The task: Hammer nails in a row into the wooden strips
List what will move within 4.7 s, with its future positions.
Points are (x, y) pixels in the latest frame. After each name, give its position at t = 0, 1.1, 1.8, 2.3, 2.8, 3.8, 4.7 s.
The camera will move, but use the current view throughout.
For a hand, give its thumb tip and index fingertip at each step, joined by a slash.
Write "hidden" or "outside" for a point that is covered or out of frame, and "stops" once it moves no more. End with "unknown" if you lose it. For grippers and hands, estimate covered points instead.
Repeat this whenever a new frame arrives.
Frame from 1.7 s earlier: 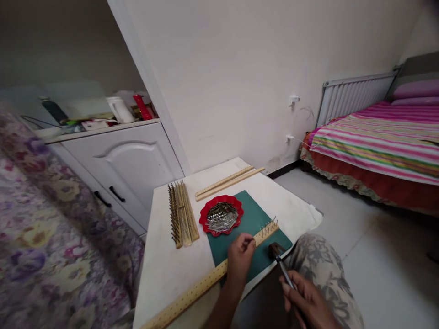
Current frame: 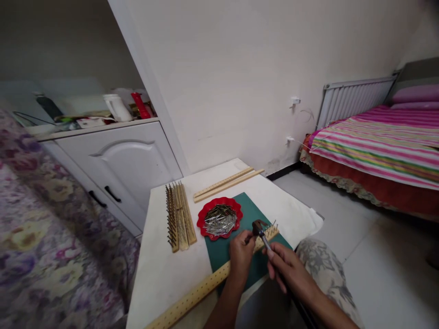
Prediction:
claw hammer: (268, 247) (278, 271) hidden hidden hidden (289, 272) (288, 270)
steel nail: hidden hidden hidden hidden hidden (275, 280) (258, 239)
left hand: (254, 238)/(257, 240) (254, 241)/(257, 239) (213, 232)/(217, 230) (216, 230)/(218, 232) (235, 253)/(240, 255) (270, 274)/(269, 277) (257, 242)/(261, 244)
right hand: (268, 250)/(264, 257) (282, 283)/(282, 292) unknown

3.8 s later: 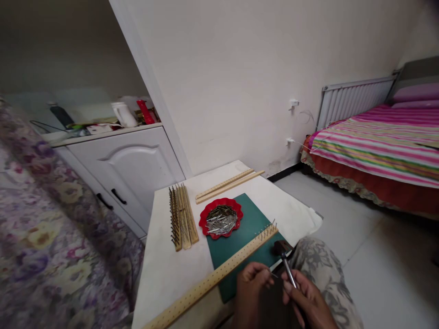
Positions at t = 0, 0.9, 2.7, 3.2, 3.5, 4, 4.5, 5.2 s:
claw hammer: (287, 267) (286, 265) hidden hidden hidden (277, 274) (283, 279) (289, 278)
steel nail: (273, 275) (257, 237) hidden hidden hidden hidden hidden hidden
steel nail: hidden hidden hidden hidden hidden hidden (279, 297) (249, 241)
left hand: (268, 269)/(267, 273) (257, 239)/(260, 242) (213, 231)/(215, 232) (214, 231)/(215, 233) (215, 228)/(217, 230) (270, 301)/(278, 306) (277, 296)/(275, 301) (251, 243)/(253, 244)

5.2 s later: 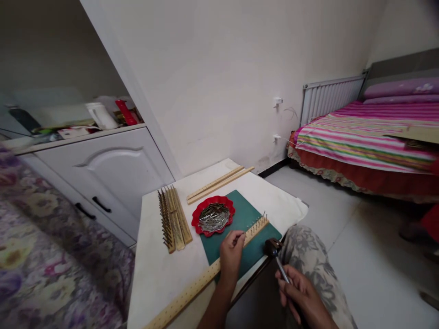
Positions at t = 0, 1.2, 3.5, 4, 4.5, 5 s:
claw hammer: (280, 265) (252, 239) (268, 263) (274, 262) (276, 259) (277, 259)
steel nail: hidden hidden hidden (266, 286) (267, 275) (246, 236)
left hand: (244, 237)/(246, 238) (242, 234)/(245, 238) (236, 261)/(243, 264) (258, 292)/(264, 292) (261, 270)/(262, 274) (246, 237)/(249, 240)
right hand: (277, 277)/(279, 279) (251, 243)/(252, 249) (265, 278)/(269, 282) (271, 277)/(273, 277) (273, 273)/(272, 271) (274, 271)/(275, 273)

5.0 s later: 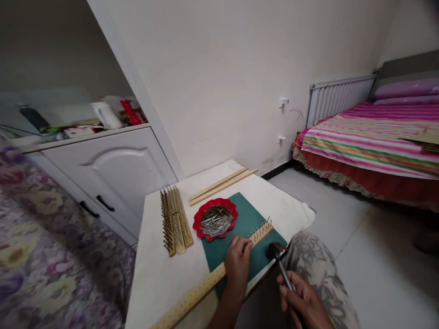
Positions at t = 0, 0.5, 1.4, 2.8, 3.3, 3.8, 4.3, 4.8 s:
claw hammer: (282, 269) (281, 266) (268, 254) hidden hidden hidden (280, 272) (280, 271)
steel nail: hidden hidden hidden hidden hidden (228, 241) (268, 288) (253, 268)
left hand: (249, 243)/(253, 247) (250, 242)/(254, 246) (249, 244)/(254, 247) (211, 226)/(215, 227) (214, 228)/(217, 229) (231, 239)/(229, 237) (269, 286)/(263, 284) (277, 301)/(277, 303)
right hand: (279, 282)/(280, 284) (279, 277)/(279, 281) (268, 261)/(269, 272) unknown

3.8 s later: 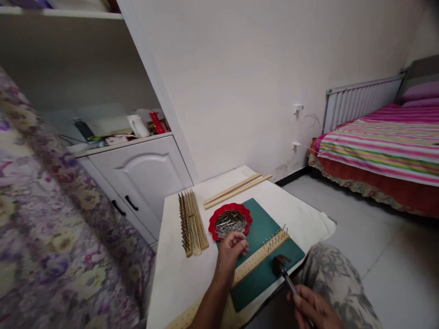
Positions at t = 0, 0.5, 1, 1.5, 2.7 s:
claw hammer: hidden (298, 280) (298, 279) (295, 280) (276, 256)
steel nail: (244, 243) (286, 295) (270, 273) (258, 256) (260, 246)
left hand: (247, 241)/(245, 240) (287, 293)/(280, 290) (295, 309)/(295, 313) (261, 258)/(263, 262) (259, 247)/(263, 250)

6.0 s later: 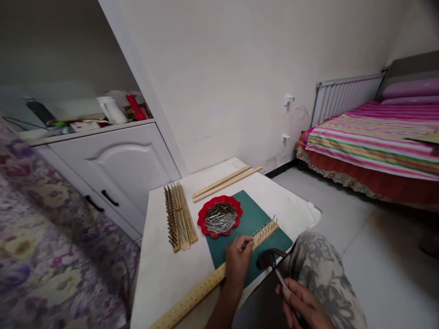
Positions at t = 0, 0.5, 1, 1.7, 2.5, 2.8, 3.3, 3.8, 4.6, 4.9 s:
claw hammer: (279, 274) (278, 275) (267, 250) (277, 270) hidden hidden hidden hidden (286, 272) (284, 274)
left hand: (252, 242)/(254, 245) (252, 243)/(255, 246) (251, 243)/(255, 249) (251, 246)/(255, 249) (214, 226)/(217, 227) unknown
right hand: (282, 287)/(278, 297) (281, 287)/(280, 297) (268, 258)/(270, 270) (279, 283)/(280, 294) unknown

